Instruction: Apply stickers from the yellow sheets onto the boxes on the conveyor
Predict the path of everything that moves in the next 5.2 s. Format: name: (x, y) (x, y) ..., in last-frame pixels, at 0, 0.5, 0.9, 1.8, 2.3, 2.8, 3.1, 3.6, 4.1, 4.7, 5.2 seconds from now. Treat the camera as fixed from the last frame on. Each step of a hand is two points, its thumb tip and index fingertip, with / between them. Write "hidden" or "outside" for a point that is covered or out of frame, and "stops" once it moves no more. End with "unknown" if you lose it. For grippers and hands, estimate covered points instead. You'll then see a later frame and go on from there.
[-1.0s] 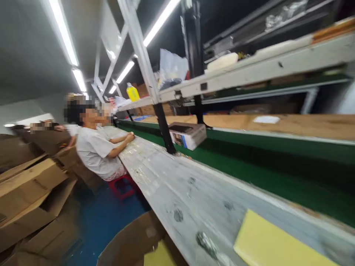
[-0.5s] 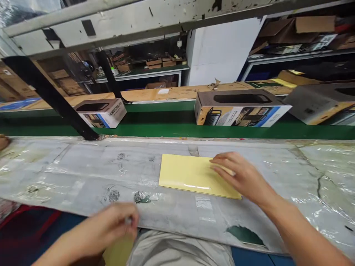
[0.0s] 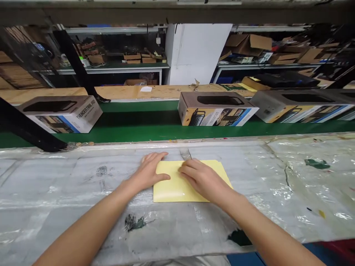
stack of yellow sticker sheets: (191, 181) (193, 188) (191, 184) (188, 180) (208, 153) (208, 153) (208, 153) (208, 153) (200, 174) (196, 179) (198, 180)
printed speaker box: (215, 109) (215, 109) (215, 109) (215, 109) (211, 102) (206, 106) (204, 107) (201, 106) (200, 109) stops
left hand: (169, 176)/(168, 154) (171, 178)/(170, 155) (169, 180)/(169, 155) (163, 176)/(163, 162) (204, 116)/(207, 102) (202, 111)/(203, 103) (200, 111)/(202, 104) (198, 113)/(204, 106) (177, 142)/(177, 147) (179, 178)/(174, 170) (179, 179)/(174, 171)
right hand: (186, 170)/(181, 173) (169, 164)/(170, 168) (170, 163)/(169, 167) (185, 146)/(186, 147) (224, 109)/(225, 106) (211, 107)/(205, 105) (211, 112)/(209, 100) (212, 99)/(211, 97) (191, 167)/(189, 175) (180, 162)/(181, 168) (182, 163)/(180, 168)

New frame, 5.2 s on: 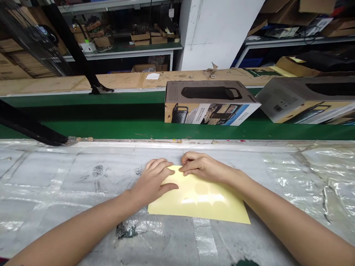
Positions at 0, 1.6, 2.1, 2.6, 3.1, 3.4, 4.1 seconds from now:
stack of yellow sticker sheets: (199, 197) hidden hidden (189, 189) (195, 187) (195, 187) (196, 180)
printed speaker box: (210, 103) (201, 104) (199, 103) (197, 102) (188, 102) stops
left hand: (178, 187)/(174, 176) (163, 91)/(161, 92) unknown
right hand: (182, 171)/(180, 175) (155, 84)/(155, 81) unknown

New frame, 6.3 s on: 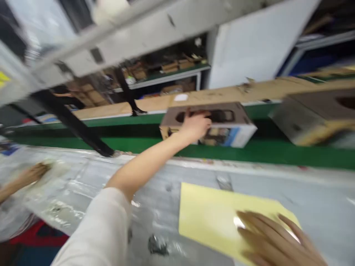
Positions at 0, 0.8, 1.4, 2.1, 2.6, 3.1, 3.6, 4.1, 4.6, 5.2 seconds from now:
stack of yellow sticker sheets: (233, 223) (232, 221) (228, 220) (228, 202) (228, 202) (228, 202) (228, 202) (228, 202) (226, 219) (230, 222)
printed speaker box: (208, 125) (199, 127) (199, 127) (199, 127) (186, 122) (185, 122) (181, 123) (179, 124) (181, 124) (174, 124)
left hand: (207, 127)/(210, 130) (213, 214)/(221, 218) (208, 209)/(226, 220) unknown
right hand: (245, 236)/(232, 222) (248, 244)/(244, 247) (251, 247)/(247, 255) unknown

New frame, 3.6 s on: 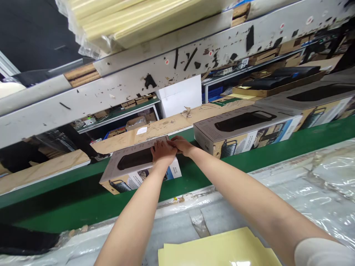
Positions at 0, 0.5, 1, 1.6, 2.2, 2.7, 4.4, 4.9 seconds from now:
stack of yellow sticker sheets: (216, 252) (216, 252) outside outside outside outside (232, 263) (232, 263)
printed speaker box: (141, 166) (139, 168) (138, 171) (109, 183) stops
printed speaker box: (245, 131) (245, 131) (245, 131) (245, 131) (245, 131) (245, 131) (222, 137) (222, 139)
left hand: (174, 147)/(165, 141) (171, 148)/(171, 146) (179, 155)/(174, 160) (215, 260)/(225, 252) (213, 258)/(226, 250) (211, 257)/(225, 261) (194, 142)/(187, 138) unknown
right hand: (167, 139)/(169, 142) (182, 161)/(185, 163) outside outside outside outside (182, 138)/(180, 132) (183, 139)/(182, 134)

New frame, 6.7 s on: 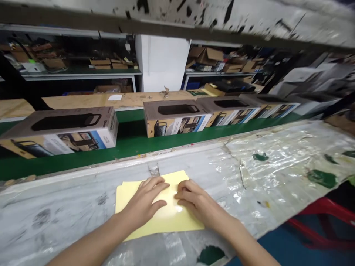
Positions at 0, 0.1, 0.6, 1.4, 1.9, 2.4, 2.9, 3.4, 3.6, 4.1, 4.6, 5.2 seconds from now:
stack of yellow sticker sheets: (161, 205) (159, 203) (161, 200) (161, 200) (161, 200) (163, 208) (161, 206) (163, 194) (159, 172) stops
printed speaker box: (176, 118) (176, 118) (176, 118) (173, 116) (173, 116) (167, 118) (167, 118) (167, 118) (167, 118) (159, 125) (157, 130) (131, 134)
left hand: (163, 198)/(171, 186) (162, 197)/(171, 188) (175, 137)/(176, 133) (171, 123)/(172, 117) (168, 125)/(175, 117) (156, 172)/(162, 167) (151, 193)/(155, 175) (150, 198)/(157, 198) (156, 128)/(159, 129) (149, 104)/(148, 108) (145, 106)/(147, 112) (139, 106)/(142, 104)
right hand: (181, 196)/(175, 201) (182, 198)/(179, 202) (192, 137)/(192, 133) (180, 122)/(178, 111) (180, 110)/(178, 110) (163, 184)/(160, 187) (161, 185)/(158, 190) (175, 171)/(178, 169) (179, 137)/(179, 136) (163, 103)/(162, 99) (149, 105)/(147, 100) unknown

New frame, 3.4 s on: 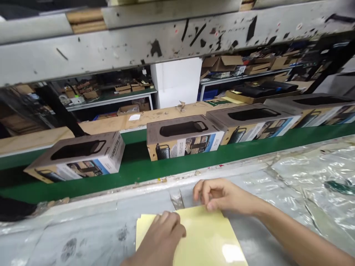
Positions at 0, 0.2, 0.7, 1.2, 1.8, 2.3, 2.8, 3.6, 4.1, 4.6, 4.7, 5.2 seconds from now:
stack of yellow sticker sheets: (191, 240) (184, 214) (184, 214) (184, 214) (184, 214) (198, 216) (208, 218) (186, 261) (187, 261) (191, 260) (193, 258) (184, 229)
printed speaker box: (184, 137) (184, 137) (178, 144) (176, 150) (150, 155) (169, 140) (164, 148) (155, 157) (155, 157) (155, 157) (155, 157) (150, 153)
left hand: (174, 240)/(183, 242) (175, 152)/(179, 153) (166, 123)/(166, 127) (163, 126)/(164, 131) (156, 126)/(159, 124) unknown
right hand: (204, 212)/(208, 207) (205, 167)/(205, 163) (181, 123)/(179, 118) (166, 125)/(164, 120) unknown

